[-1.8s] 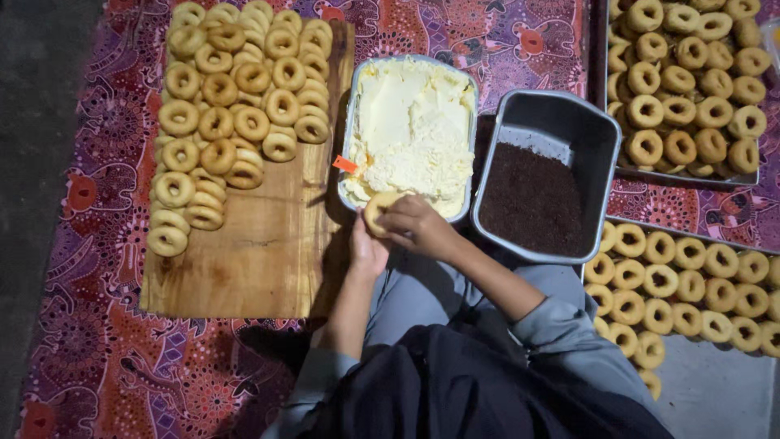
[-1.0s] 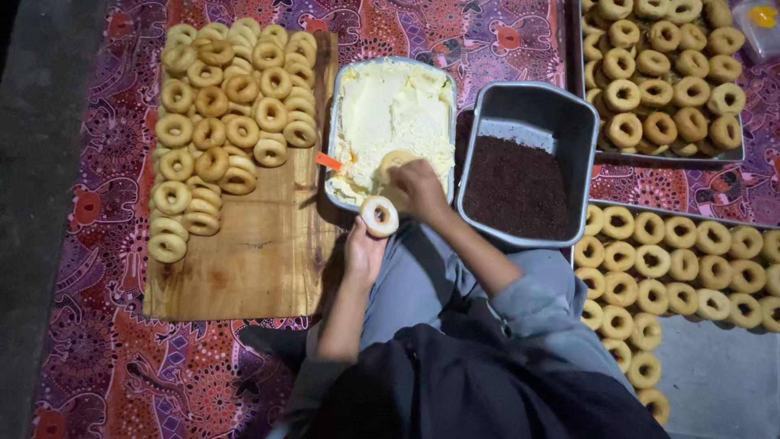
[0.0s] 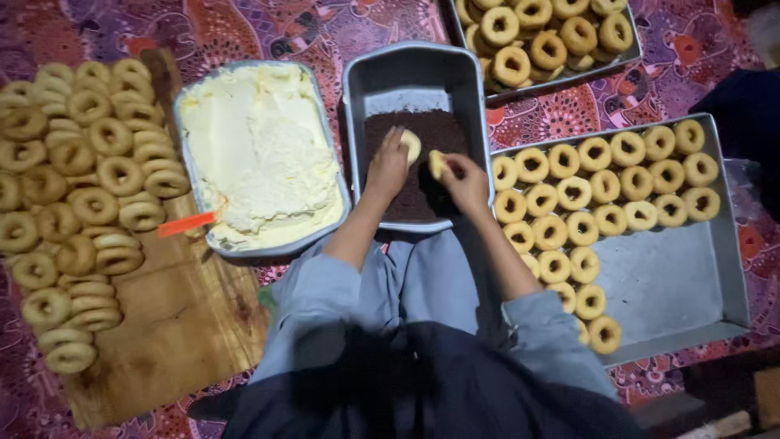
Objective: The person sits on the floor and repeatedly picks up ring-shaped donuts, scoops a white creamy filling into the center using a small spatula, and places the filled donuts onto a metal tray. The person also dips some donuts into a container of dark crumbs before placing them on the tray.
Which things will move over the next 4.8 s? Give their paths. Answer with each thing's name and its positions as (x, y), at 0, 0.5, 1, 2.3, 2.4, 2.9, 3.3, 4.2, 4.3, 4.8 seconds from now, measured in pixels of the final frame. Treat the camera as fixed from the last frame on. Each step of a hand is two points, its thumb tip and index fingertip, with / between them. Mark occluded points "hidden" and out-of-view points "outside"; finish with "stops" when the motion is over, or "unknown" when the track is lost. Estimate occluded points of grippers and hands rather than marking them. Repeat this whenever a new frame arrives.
ring donut: (408, 146) (410, 178) (581, 230) hidden hidden hidden hidden hidden hidden hidden
ring donut: (438, 165) (422, 163) (593, 219) hidden hidden (595, 260) stops
ring donut: (76, 255) (76, 255) hidden (74, 256) (47, 286) (255, 283) (277, 279) (254, 258) stops
ring donut: (46, 307) (46, 307) (46, 307) (46, 307) (85, 301) (266, 272) (322, 256) (231, 234) (250, 195) (257, 212)
left hand: (404, 152)/(400, 142) (403, 170)/(419, 160) (366, 216)/(351, 191) (84, 253)/(58, 264) (75, 270)/(39, 291) (264, 281)/(246, 268) (266, 271)/(275, 264) (240, 257)/(253, 245) (240, 258)/(252, 246) (239, 261)/(252, 239)
right hand: (448, 176)/(445, 163) (431, 182)/(433, 162) (596, 229)/(593, 228) (371, 203)/(370, 191) (377, 203)/(375, 191) (312, 265)/(313, 229) (346, 242)/(332, 229) (256, 244)/(248, 238) (257, 215)/(256, 211) (270, 223)/(255, 216)

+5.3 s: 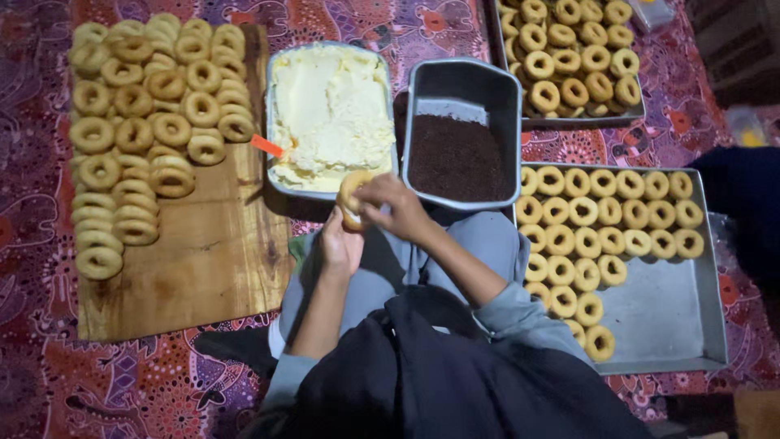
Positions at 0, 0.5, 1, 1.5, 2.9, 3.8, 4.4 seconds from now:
ring donut: (352, 217) (392, 218) (475, 141) (459, 184) hidden hidden hidden
ring donut: (357, 189) (401, 193) (506, 176) (498, 159) (608, 306) stops
ring donut: (172, 183) (172, 183) (172, 183) (172, 183) (172, 183) (199, 232) (320, 248)
ring donut: hidden hidden hidden hidden hidden (209, 212) (328, 228)
left hand: (334, 208)/(350, 191) (376, 207)/(389, 195) (473, 158)/(469, 150) (446, 177)/(460, 172) (233, 241)/(239, 237) (208, 215)/(189, 233) (309, 230)/(313, 223)
right hand: (365, 204)/(360, 189) (415, 206)/(411, 191) (518, 179)/(512, 174) (500, 174)/(501, 164) (631, 282)/(692, 288) (338, 275)/(327, 262) (336, 240)/(332, 216)

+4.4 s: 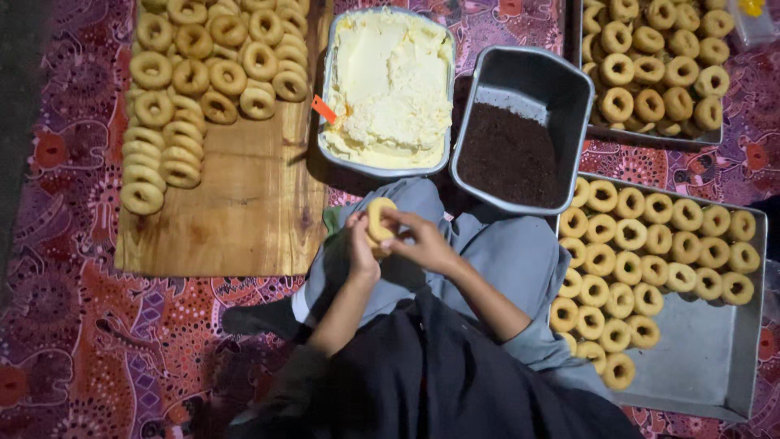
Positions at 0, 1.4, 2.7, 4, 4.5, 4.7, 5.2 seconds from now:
ring donut: (375, 241) (360, 180) (506, 151) (673, 342) hidden hidden hidden
ring donut: (381, 219) (401, 120) (531, 183) (691, 338) (657, 395) (646, 378) (646, 378)
left hand: (361, 217)/(364, 210) (331, 174)/(356, 164) (508, 163)/(502, 158) (452, 193)/(462, 189) (260, 272)/(258, 265) (225, 285)/(215, 279) (178, 180)/(126, 181)
right hand: (391, 235)/(390, 209) (388, 142)/(386, 131) (538, 187)/(536, 179) (692, 347)/(695, 344) (656, 379)/(654, 375) (666, 355)/(714, 363) (517, 197)/(532, 150)

